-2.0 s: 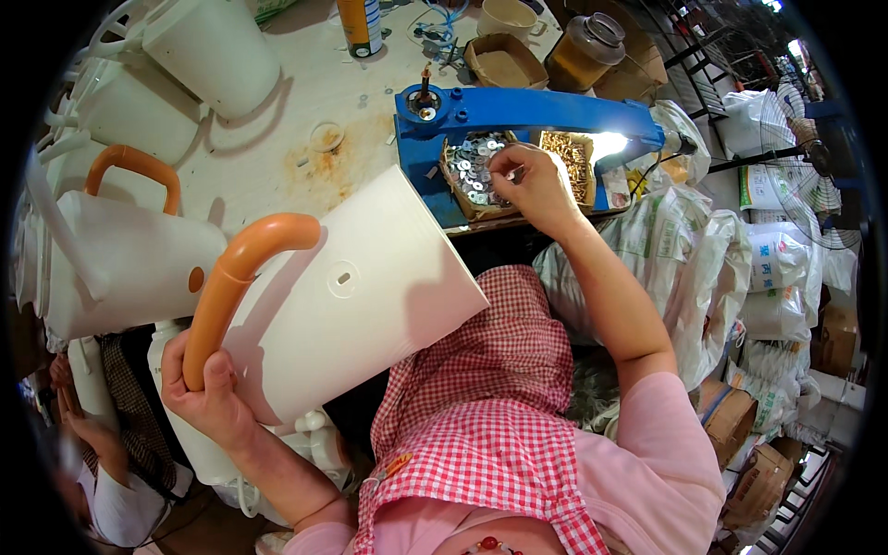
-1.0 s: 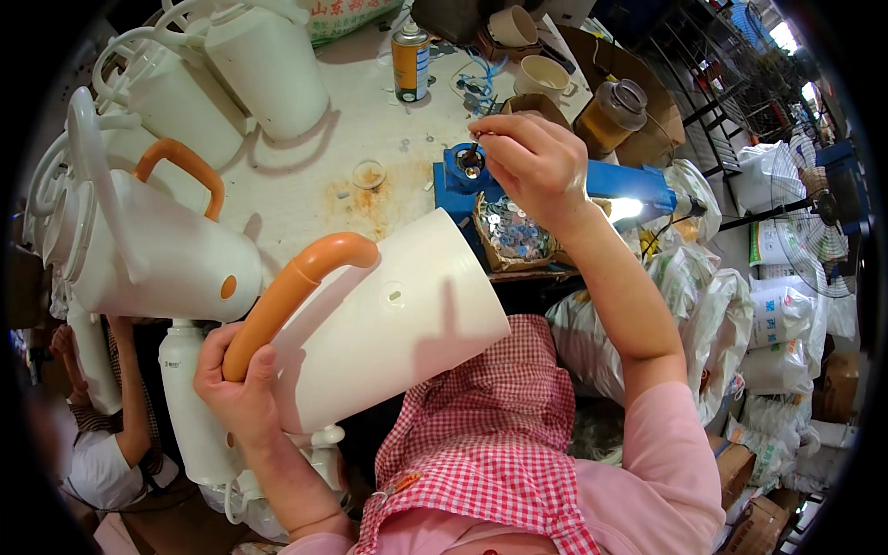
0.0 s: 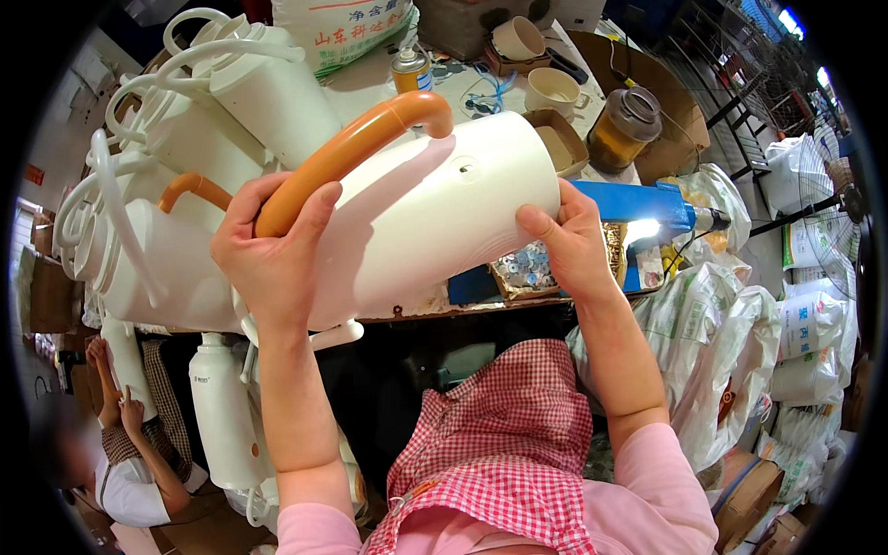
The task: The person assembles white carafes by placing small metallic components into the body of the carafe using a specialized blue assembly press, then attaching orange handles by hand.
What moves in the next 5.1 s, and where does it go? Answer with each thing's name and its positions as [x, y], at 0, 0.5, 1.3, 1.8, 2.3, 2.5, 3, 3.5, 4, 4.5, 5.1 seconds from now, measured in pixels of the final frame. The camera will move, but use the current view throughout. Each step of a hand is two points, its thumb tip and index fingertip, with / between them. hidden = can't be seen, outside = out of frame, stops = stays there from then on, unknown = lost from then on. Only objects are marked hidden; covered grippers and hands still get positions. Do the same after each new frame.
white carafe with orange handle: [416, 218] [423, 226] [425, 233] [428, 236] [429, 238] [427, 235] [433, 234] [420, 231] [422, 231] [431, 227] [532, 386]
left hand: [332, 183]/[301, 179] [343, 176]/[321, 177] [448, 140]/[415, 145] [431, 141]/[401, 151] [431, 131]/[405, 147] [427, 134]/[404, 144] [428, 136]/[409, 151] [446, 155]/[407, 148] [451, 163]/[412, 159] [411, 145]/[405, 139] [471, 413]/[459, 377]
right hand: [522, 210]/[509, 177] [517, 209]/[505, 194] [501, 198]/[489, 182] [492, 193]/[483, 182] [489, 193]/[488, 183] [487, 196]/[486, 178] [489, 195]/[485, 180] [496, 198]/[486, 186] [497, 202]/[489, 189] [494, 216]/[517, 188] [618, 487]/[611, 489]

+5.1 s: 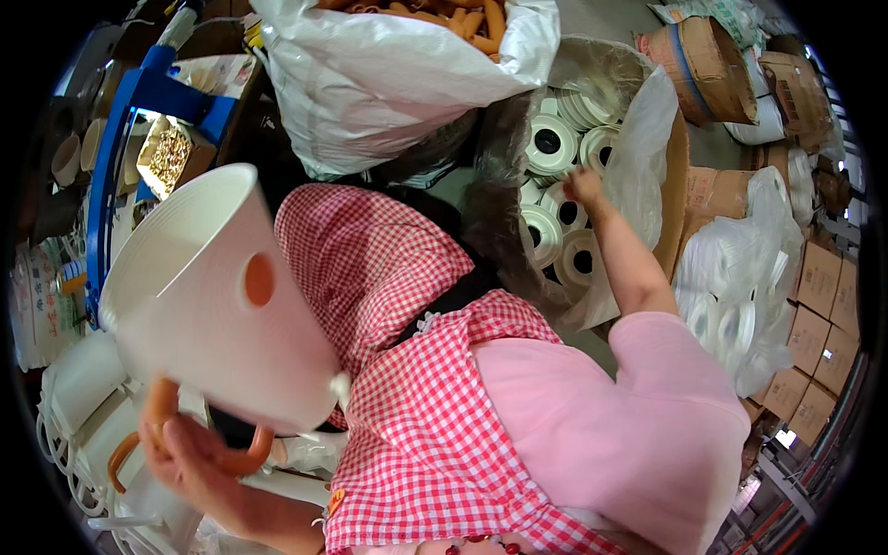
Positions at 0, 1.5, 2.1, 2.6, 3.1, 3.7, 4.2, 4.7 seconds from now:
white carafe with orange handle: [222, 305] [228, 356] [232, 340] [253, 346] [254, 490] [521, 554] [536, 539] [536, 539]
white carafe with orange handle: [103, 502] [103, 502] [103, 502] [103, 502] [103, 502] [103, 502] [103, 502] [221, 530]
round white carafe base: hidden [265, 157] [133, 336] [149, 322] [181, 544] outside outside outside
left hand: [166, 412]/[165, 391] [288, 422]/[243, 415] [307, 410]/[256, 401] [303, 399]/[261, 398] [269, 491]/[251, 486] [504, 553]/[511, 553] [268, 526]/[261, 553] outside
right hand: [568, 172]/[567, 180] [306, 149]/[307, 135] [198, 297]/[156, 264] [165, 279]/[163, 241] [130, 167]/[150, 183] [205, 267]/[221, 261] [197, 391]/[183, 382] [244, 374]/[241, 365]

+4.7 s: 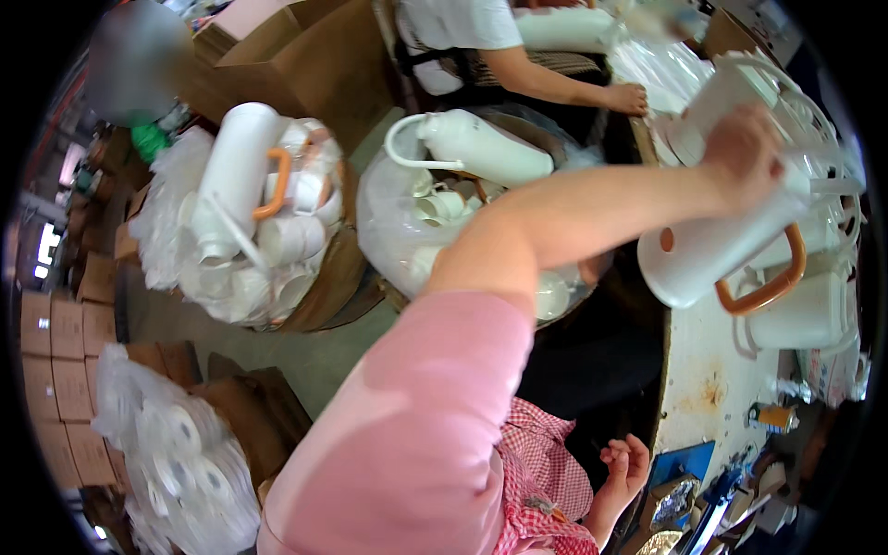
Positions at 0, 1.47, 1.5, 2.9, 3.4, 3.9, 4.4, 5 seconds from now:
white carafe with orange handle: [721, 236] [764, 188] stops
white carafe body: [802, 312] [804, 319] [804, 320] [538, 425] [546, 434] [555, 446] stops
small brass rivet: hidden hidden hidden hidden [665, 549] [751, 499] stops
left hand: [775, 164]/[767, 148] [488, 156]/[481, 134] [529, 174]/[529, 149] [629, 362]/[639, 357] [628, 374]/[642, 362] [633, 387]/[646, 375] [636, 389]/[651, 376] [642, 386]/[653, 374]
right hand: [624, 448]/[628, 436] [844, 332]/[853, 349] [844, 325]/[851, 341] [651, 553]/[651, 551] [655, 548]/[658, 548] [745, 500]/[748, 493] [746, 499]/[748, 492] [672, 496]/[675, 495]

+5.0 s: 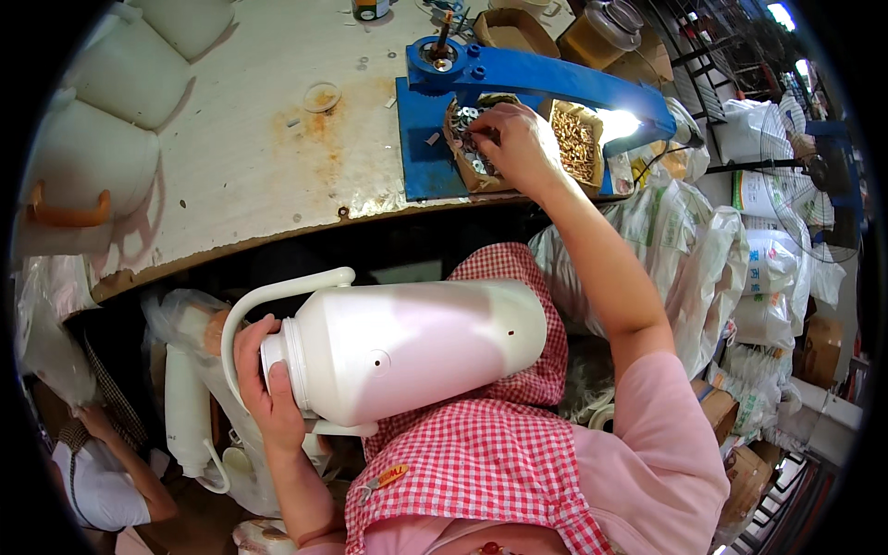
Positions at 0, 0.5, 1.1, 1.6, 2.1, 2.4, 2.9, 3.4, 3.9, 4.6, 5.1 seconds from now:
white carafe body: [409, 347] [414, 345] [383, 338] [289, 118] [494, 80] [499, 80] [504, 78] [523, 79] [486, 86] [475, 76] [482, 77]
orange handle: hidden hidden hidden hidden hidden hidden hidden hidden hidden [748, 278] [775, 306]
small silver washer: [470, 130] [488, 17] [447, 23] hidden hidden hidden hidden hidden hidden hidden hidden
left hand: [276, 363]/[269, 321] [282, 359]/[274, 320] [229, 375]/[229, 348] [94, 230]/[102, 206] [284, 67]/[308, 60] [302, 61]/[324, 59] [312, 54]/[333, 53] [326, 41]/[322, 6] [400, 34]/outside [388, 29]/outside [388, 36]/[381, 2]
right hand: [477, 138]/[477, 129] [508, 36]/[506, 25] [518, 72]/[520, 60] [462, 67]/[441, 51] [627, 125]/[623, 102] [632, 130]/[629, 108] [634, 131]/[632, 109] [608, 109]/[599, 105] [691, 279]/[696, 271] [753, 296]/[769, 294] [773, 314]/[789, 318]

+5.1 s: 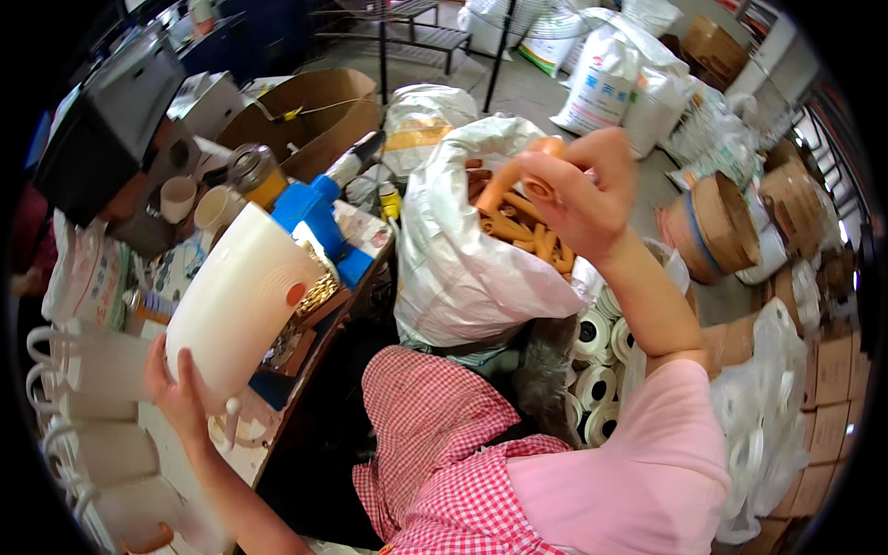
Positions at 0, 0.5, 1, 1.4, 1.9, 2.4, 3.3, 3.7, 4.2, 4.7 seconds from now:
white carafe body: [236, 305] [228, 318] [224, 333] [235, 338] [231, 338] [213, 349] [228, 310] [237, 296] [224, 487] [246, 475]
orange handle: [511, 173] [416, 439] [204, 298] [200, 294] [168, 297] [167, 305] [186, 272] [168, 249] [145, 491] [190, 484]
left hand: [179, 351]/[161, 335] [203, 335]/[175, 320] [208, 332]/[176, 319] [206, 327]/[177, 315] [206, 330]/[179, 318] [204, 335]/[169, 321] [200, 319]/[168, 301] [158, 284]/[154, 291] [156, 531]/[155, 529] [192, 519]/[189, 519]
right hand: [534, 172]/[532, 160] [394, 443]/[385, 436] [157, 317]/[174, 309] [161, 302]/[182, 293] [168, 323]/[175, 298] [176, 339]/[180, 300] [263, 195]/[284, 188] [274, 207]/[279, 204] [327, 258]/[326, 260] [311, 265]/[317, 259]

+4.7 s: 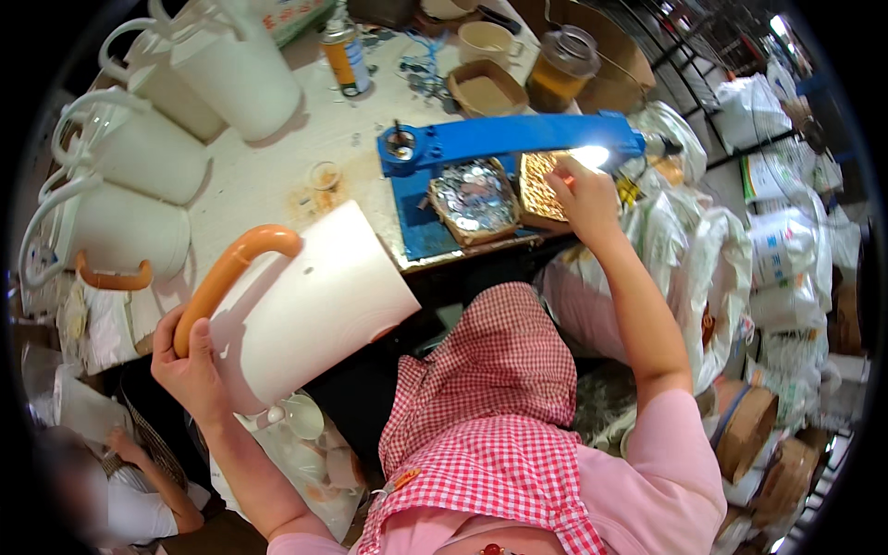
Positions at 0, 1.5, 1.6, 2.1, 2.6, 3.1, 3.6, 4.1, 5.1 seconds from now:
white carafe body: [308, 305] [316, 312] [317, 309] [319, 314] [309, 310] [299, 210] [365, 159] [351, 181] [362, 175]
orange handle: [226, 271] [231, 282] [231, 282] [234, 289] [232, 290] [204, 174] [281, 103] [336, 75] [327, 97]
small brass rivet: [551, 176] [389, 118] [389, 118] [389, 118] [389, 118] hidden hidden hidden hidden
small silver washer: hidden hidden hidden [465, 189] [396, 114] hidden hidden hidden hidden
left hand: [198, 314]/[190, 308] [202, 330]/[187, 316] [200, 333]/[185, 320] [208, 336]/[191, 327] [212, 334]/[195, 325] [171, 230]/[151, 229] [250, 136]/[222, 135] [362, 80]/[327, 81] [356, 99]/[332, 112]
right hand: [546, 176]/[553, 175] [426, 139]/[435, 127] [465, 193]/[467, 190] [474, 195]/[470, 189] [412, 120]/[416, 122] [379, 191]/[367, 174] [454, 145]/[434, 130] [432, 140]/[410, 141] [421, 136]/[400, 140]

